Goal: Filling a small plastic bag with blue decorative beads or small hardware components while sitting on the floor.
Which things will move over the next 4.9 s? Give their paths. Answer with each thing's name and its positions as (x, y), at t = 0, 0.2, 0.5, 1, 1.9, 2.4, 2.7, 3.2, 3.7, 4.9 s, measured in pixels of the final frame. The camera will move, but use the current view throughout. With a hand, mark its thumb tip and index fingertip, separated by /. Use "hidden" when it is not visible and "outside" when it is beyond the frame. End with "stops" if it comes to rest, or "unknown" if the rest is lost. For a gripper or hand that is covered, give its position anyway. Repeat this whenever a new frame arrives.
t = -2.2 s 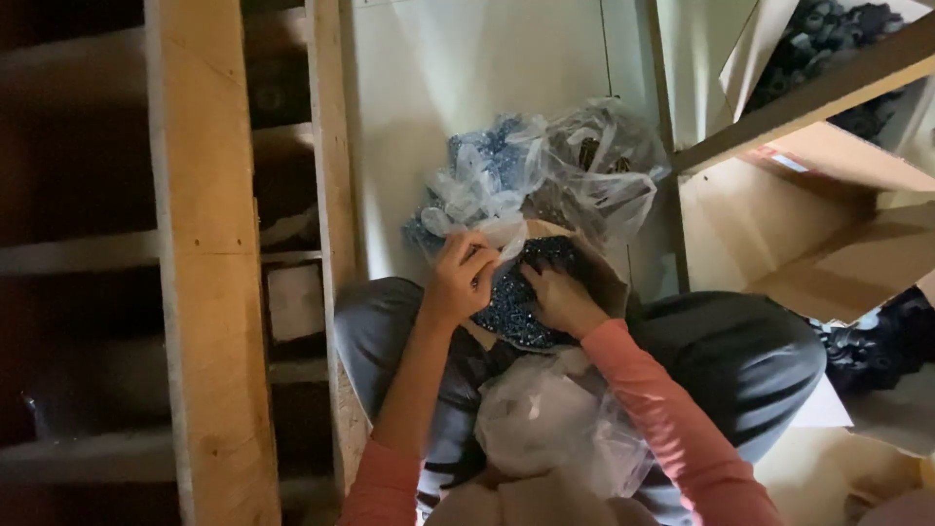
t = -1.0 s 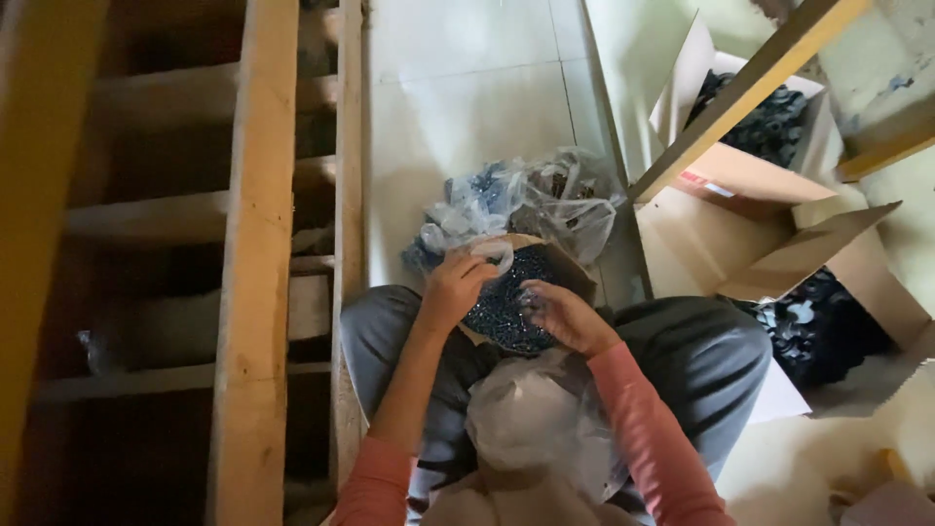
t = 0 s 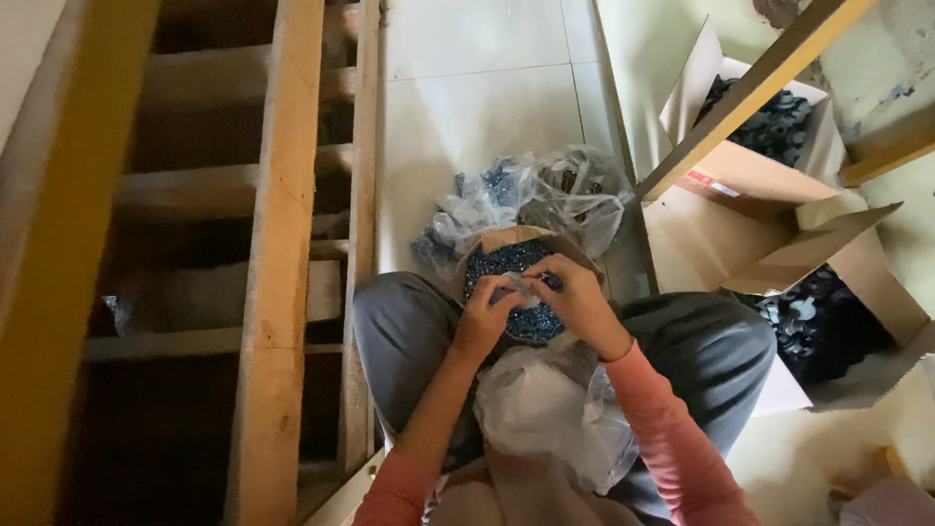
small clear plastic bag: (517, 288) (522, 281) (521, 265) (534, 270) (527, 273) (521, 274) (524, 267) (522, 272) (516, 274) (524, 274)
handful of small blue hardware pieces: (556, 276) (561, 270) (571, 273) (568, 267) (564, 258) (564, 270) (565, 276) (564, 275) (563, 273) (574, 285)
left hand: (514, 289)/(520, 294) (505, 281)/(522, 290) (503, 261)/(524, 273) (516, 257)/(545, 272) (514, 270)/(516, 277) (510, 280)/(521, 274) (510, 275)/(517, 277) (511, 268)/(517, 265) (505, 276)/(519, 255) (506, 276)/(527, 253)
right hand: (525, 284)/(525, 276) (546, 265)/(542, 259) (557, 266)/(546, 264) (543, 251)/(531, 236) (565, 253)/(552, 251) (535, 255)/(528, 247) (566, 261)/(551, 259) (535, 245)/(527, 240) (560, 246)/(554, 250) (577, 270)/(564, 263)

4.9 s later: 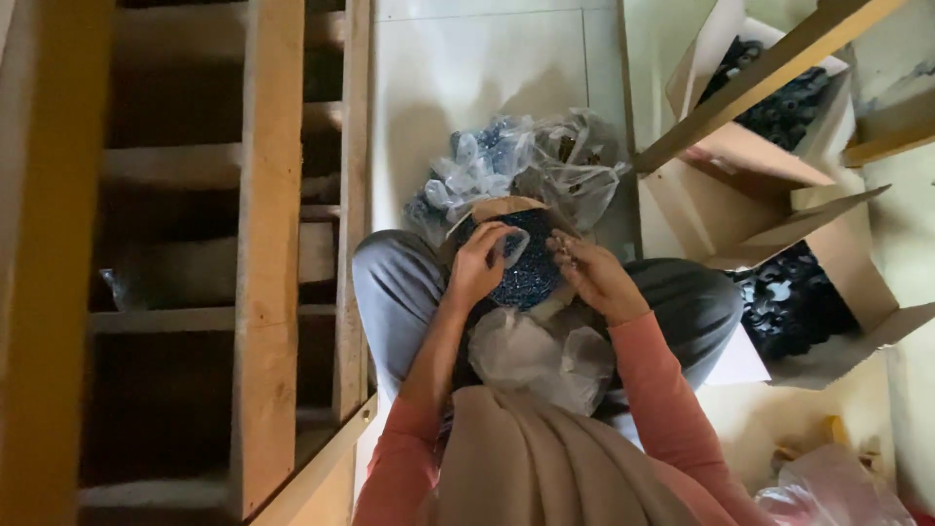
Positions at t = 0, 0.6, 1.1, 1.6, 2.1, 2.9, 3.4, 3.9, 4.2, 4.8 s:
handful of small blue hardware pieces: (561, 257) (526, 244) (531, 249) (536, 254) hidden hidden hidden hidden hidden hidden
right hand: (565, 244)/(554, 234) (524, 242)/(510, 220) (541, 245)/(539, 238) (534, 251)/(527, 229) (509, 241)/(510, 233) (532, 241)/(536, 235) (539, 254)/(539, 249) (523, 239)/(531, 235) (542, 247)/(538, 230) (524, 244)/(530, 243)

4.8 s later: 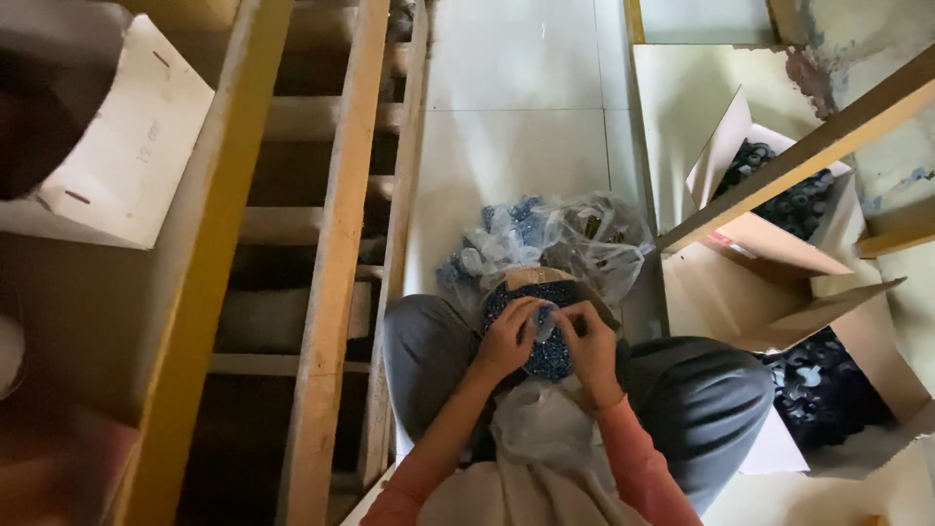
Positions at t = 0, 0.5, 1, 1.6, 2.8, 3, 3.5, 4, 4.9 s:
left hand: (530, 316)/(545, 300) (528, 316)/(546, 299) (529, 318)/(541, 302) (529, 316)/(548, 300) (527, 316)/(545, 298) (527, 311)/(546, 295) (531, 308)/(547, 291) (523, 307)/(538, 293) (543, 322)/(542, 323)
right hand: (554, 313)/(560, 313) (586, 334)/(582, 306) (554, 309)/(555, 294) (568, 298)/(571, 285) (561, 348)/(560, 330) (539, 363)/(542, 344) (535, 364)/(534, 360) (551, 343)/(545, 340) (552, 309)/(551, 298)

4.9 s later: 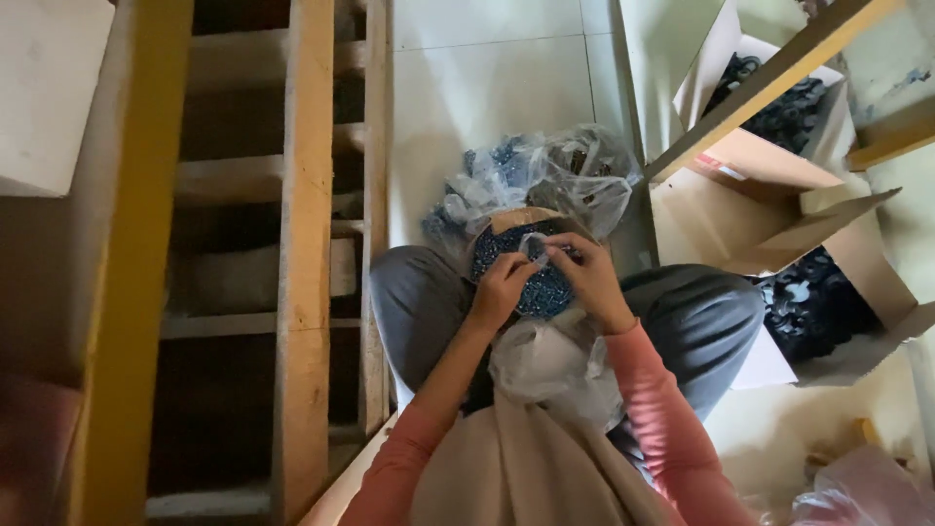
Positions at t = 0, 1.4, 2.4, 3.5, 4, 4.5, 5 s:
right hand: (543, 249)/(541, 238) (575, 266)/(567, 256) (572, 254)/(564, 251) (556, 256)/(554, 238) (569, 256)/(567, 247) (576, 273)/(563, 246) (553, 250)/(545, 232)

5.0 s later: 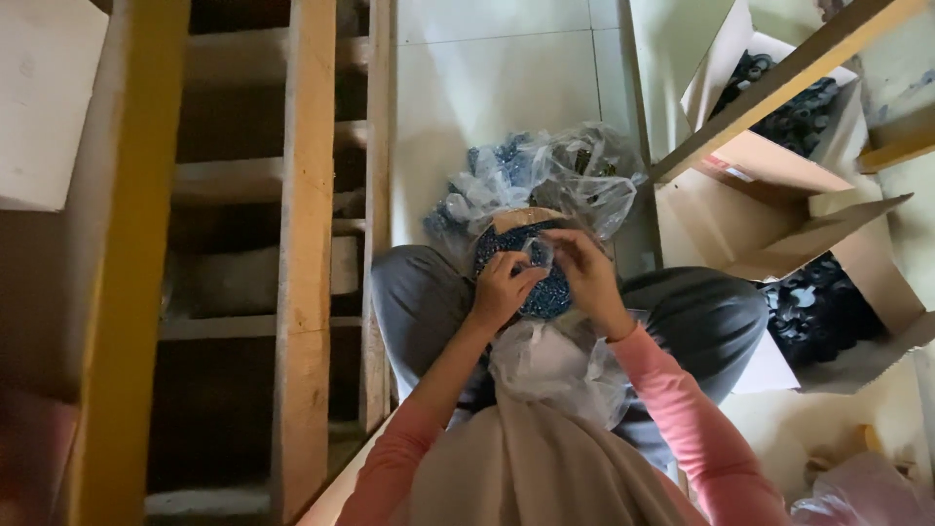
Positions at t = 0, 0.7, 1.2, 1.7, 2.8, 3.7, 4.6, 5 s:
handful of small blue hardware pieces: hidden hidden hidden hidden (562, 285) (575, 261) stops
right hand: (557, 251)/(549, 233) (581, 247)/(573, 235) (555, 280)/(549, 269) (518, 308)/(518, 301) (569, 271)/(555, 270) (572, 242)/(558, 228) (573, 249)/(564, 248) (569, 239)/(566, 238)

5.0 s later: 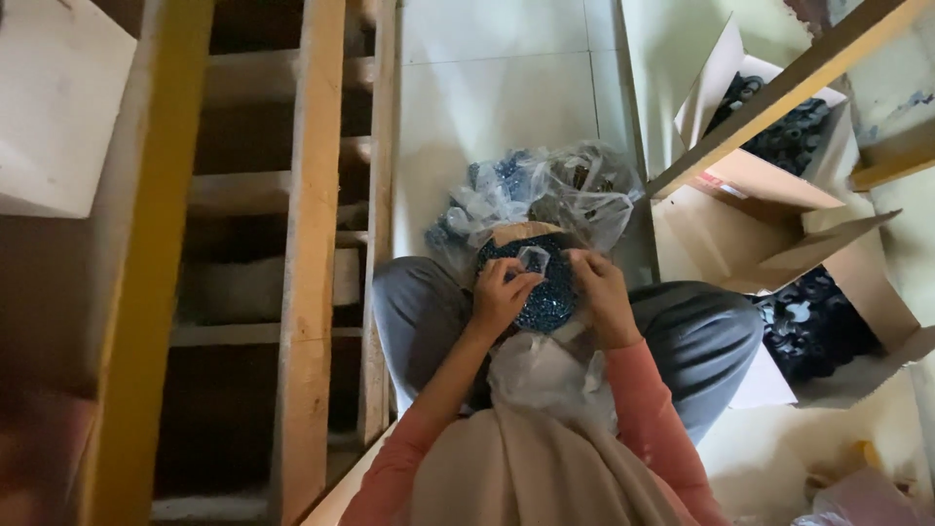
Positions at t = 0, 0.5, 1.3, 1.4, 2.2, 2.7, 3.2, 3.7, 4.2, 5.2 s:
handful of small blue hardware pieces: (575, 278) (573, 277) hidden hidden (567, 281) (546, 253) (581, 269) hidden hidden hidden
right hand: (568, 250)/(566, 250) (577, 275)/(568, 257) (537, 251)/(531, 245) (539, 255)/(530, 252) (568, 276)/(560, 266) (544, 246)/(534, 238) (583, 253)/(579, 250) (550, 252)/(544, 245) (559, 257)/(565, 247) (547, 258)/(553, 237)

